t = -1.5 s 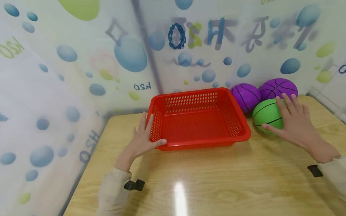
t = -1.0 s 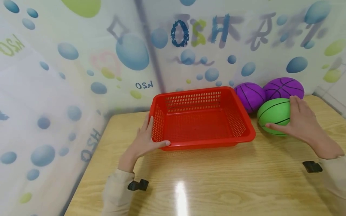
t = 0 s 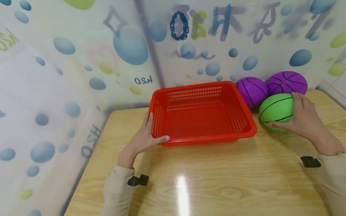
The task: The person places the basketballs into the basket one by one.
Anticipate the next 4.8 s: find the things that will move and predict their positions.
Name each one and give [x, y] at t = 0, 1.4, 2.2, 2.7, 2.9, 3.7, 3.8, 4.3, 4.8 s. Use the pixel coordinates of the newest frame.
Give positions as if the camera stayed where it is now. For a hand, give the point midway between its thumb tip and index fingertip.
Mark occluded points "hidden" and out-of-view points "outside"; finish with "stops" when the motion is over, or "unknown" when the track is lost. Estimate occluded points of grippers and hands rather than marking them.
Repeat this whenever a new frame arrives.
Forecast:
green basketball: [278, 112] [283, 102] [256, 101] [236, 110] [234, 110] [220, 116] stops
right hand: [280, 109] [284, 100] [259, 103] [241, 111] [236, 111] [220, 112] [219, 112] [219, 112] [240, 95]

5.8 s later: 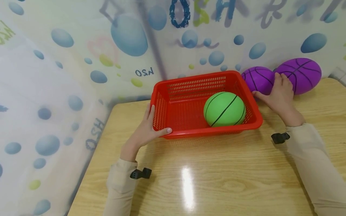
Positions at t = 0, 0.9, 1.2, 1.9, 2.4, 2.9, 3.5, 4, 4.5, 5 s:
purple basketball: [298, 76] [300, 73] [302, 74] [303, 56] [273, 52] [245, 63] [225, 74] [197, 99] [188, 107] [180, 112]
right hand: [265, 82] [300, 72] [306, 76] [310, 57] [277, 54] [251, 65] [230, 80] [204, 105] [193, 111] [193, 113]

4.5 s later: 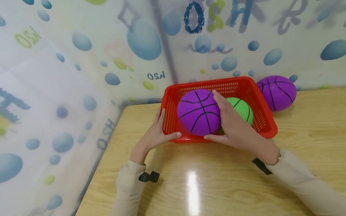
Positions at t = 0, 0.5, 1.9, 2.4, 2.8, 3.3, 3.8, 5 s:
purple basketball: [200, 113] [191, 117] [187, 116] stops
purple basketball: [276, 93] [276, 93] [276, 93] [276, 93] [276, 93] [276, 93] [282, 91] [289, 91]
right hand: [205, 117] [204, 118] [205, 124] [218, 112] [230, 98] [240, 92] [254, 87] [282, 87]

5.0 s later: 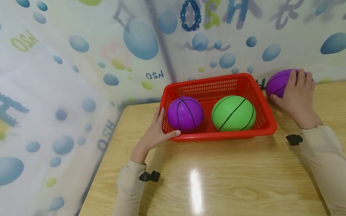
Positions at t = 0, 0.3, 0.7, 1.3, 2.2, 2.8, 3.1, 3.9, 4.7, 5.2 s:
purple basketball: [287, 87] [289, 86] [291, 86] [293, 86] [294, 86] [299, 86] [294, 87] [299, 73] [284, 70] [271, 73]
right hand: [281, 83] [284, 84] [286, 84] [290, 85] [293, 84] [299, 83] [294, 84] [302, 69] [287, 70] [274, 74]

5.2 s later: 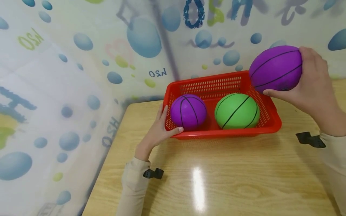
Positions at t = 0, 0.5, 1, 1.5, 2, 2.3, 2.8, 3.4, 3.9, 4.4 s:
purple basketball: [276, 70] [262, 76] [259, 76] [251, 77] [251, 76] [253, 76] [254, 76] [253, 75] [253, 75] [235, 75]
right hand: [279, 71] [267, 78] [263, 80] [256, 81] [257, 78] [258, 77] [260, 76] [259, 75] [261, 74] [269, 71]

